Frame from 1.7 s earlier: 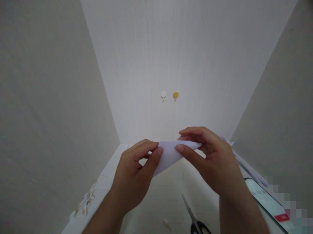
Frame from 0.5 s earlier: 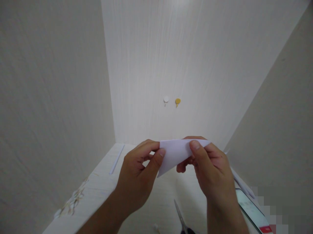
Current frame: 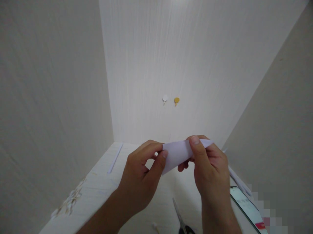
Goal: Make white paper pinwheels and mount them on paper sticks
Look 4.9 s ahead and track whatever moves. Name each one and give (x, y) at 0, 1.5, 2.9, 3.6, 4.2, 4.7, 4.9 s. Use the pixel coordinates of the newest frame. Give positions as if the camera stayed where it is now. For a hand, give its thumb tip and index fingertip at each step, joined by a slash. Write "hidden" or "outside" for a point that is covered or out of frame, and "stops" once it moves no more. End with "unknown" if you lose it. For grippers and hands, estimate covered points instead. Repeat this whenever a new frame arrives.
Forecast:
white folded paper sheet: (177, 153) (176, 151) (171, 151) (170, 151) (172, 155) (174, 159) (175, 159)
left hand: (167, 152)/(172, 161) (166, 149)/(169, 158) (160, 148)/(161, 151) (161, 147)/(163, 152) (159, 147)/(162, 151) (165, 149)/(166, 155) (165, 150)/(166, 157)
right hand: (188, 136)/(184, 148) (195, 141)/(192, 143) (193, 148)/(196, 144) (194, 145)/(195, 143) (198, 145)/(198, 146) (185, 148)/(185, 149) (186, 147)/(186, 150)

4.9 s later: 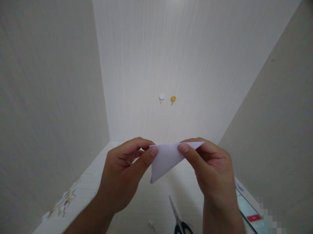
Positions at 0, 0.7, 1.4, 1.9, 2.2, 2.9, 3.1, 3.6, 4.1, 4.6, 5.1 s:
white folded paper sheet: (167, 157) (170, 159) (163, 144) (151, 132) (151, 132) (161, 149) (161, 152) (162, 160) (161, 167) (161, 175) (171, 172)
left hand: (157, 148)/(158, 155) (162, 153)/(161, 155) (158, 145)/(157, 150) (143, 135)/(142, 139) (143, 134)/(142, 139) (155, 147)/(153, 153) (155, 149)/(153, 154) (157, 150)/(158, 155) (159, 153)/(159, 158) (162, 160)/(161, 166) (176, 163)/(170, 164)
right hand: (178, 145)/(179, 148) (173, 146)/(171, 151) (164, 152)/(163, 165) (160, 155)/(160, 168) (159, 157)/(160, 171) (165, 146)/(160, 153) (167, 145)/(160, 151) (169, 143)/(163, 147) (169, 143)/(167, 149) (166, 147)/(163, 154) (175, 172)/(175, 183)

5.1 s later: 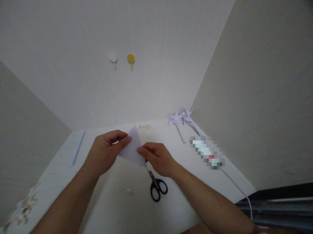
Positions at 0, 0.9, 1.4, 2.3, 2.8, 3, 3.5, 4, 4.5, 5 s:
white folded paper sheet: (132, 150) (128, 152) (124, 172) (105, 232) hidden hidden hidden hidden hidden hidden
black-handled scissors: (155, 181) (155, 181) (155, 181) (155, 181) (152, 186) (141, 200) outside outside hidden hidden
left hand: (135, 139)/(131, 142) (130, 150)/(125, 150) (132, 175)/(127, 176) (111, 210)/(108, 225) unknown
right hand: (136, 148)/(139, 157) (145, 157)/(146, 163) (137, 169)/(140, 170) (136, 184)/(139, 186) (146, 201)/(155, 207) outside/(140, 227) unknown

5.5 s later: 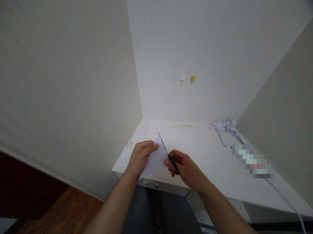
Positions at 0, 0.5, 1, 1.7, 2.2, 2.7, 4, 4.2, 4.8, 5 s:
white folded paper sheet: (156, 160) (156, 152) (155, 149) (165, 141) (162, 140) (156, 150) (160, 150) (161, 153) (163, 157) (164, 156)
black-handled scissors: (170, 157) (173, 151) (174, 160) (174, 164) stops
left hand: (159, 145)/(151, 155) (157, 143)/(152, 152) (151, 138)/(148, 151) (162, 141)/(157, 155) (159, 150)/(151, 164) (158, 149)/(156, 155) (160, 147)/(159, 155) (159, 148)/(158, 153) (161, 153)/(157, 161) (160, 153)/(158, 160)
right hand: (162, 160)/(170, 164) (169, 154)/(175, 157) (175, 165)/(178, 164) (168, 141)/(173, 147) (167, 140)/(171, 148) (160, 148)/(165, 155) (167, 149)/(169, 153) (166, 151)/(170, 155) (169, 149)/(169, 153) (169, 150)/(170, 153)

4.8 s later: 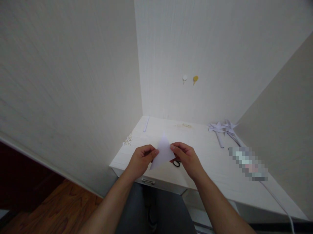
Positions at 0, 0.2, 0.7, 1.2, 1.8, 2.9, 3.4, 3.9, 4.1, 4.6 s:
white folded paper sheet: (163, 154) (163, 154) (165, 151) (164, 149) (161, 148) (162, 156) (153, 152) (155, 154) (155, 157) (159, 161)
left hand: (161, 151)/(157, 158) (160, 150)/(157, 157) (161, 160)/(160, 148) (158, 158)/(160, 146) (157, 153)/(153, 144) (159, 150)/(157, 149) (152, 144)/(151, 145) (158, 154)/(156, 148) (159, 158)/(157, 152) (161, 159)/(161, 150)
right hand: (169, 147)/(169, 150) (169, 147)/(170, 151) (172, 147)/(173, 152) (172, 147)/(174, 153) (170, 149)/(171, 155) (166, 153)/(165, 149) (177, 155)/(174, 141) (171, 161)/(162, 163) (170, 163)/(161, 164) (173, 163)/(161, 165)

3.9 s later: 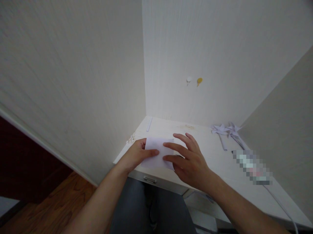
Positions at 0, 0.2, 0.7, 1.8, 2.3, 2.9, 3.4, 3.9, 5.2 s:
white folded paper sheet: (159, 152) (159, 155) (162, 159) (165, 154) (167, 156) (166, 156) (167, 154) (169, 154) (183, 134)
left hand: (162, 152)/(160, 147) (163, 156)/(161, 150) (165, 157)/(164, 149) (164, 147)/(168, 149) (167, 150)/(167, 148) (166, 151)/(165, 149) (166, 145)/(162, 145) (165, 147)/(161, 147) (183, 134)/(179, 135)
right hand: (174, 159)/(165, 160) (172, 161)/(165, 161) (176, 162)/(164, 162) (173, 152)/(174, 155) (172, 153)/(174, 157) (172, 153)/(174, 156) (175, 149)/(177, 152) (183, 143)/(185, 145) (183, 135)/(185, 139)

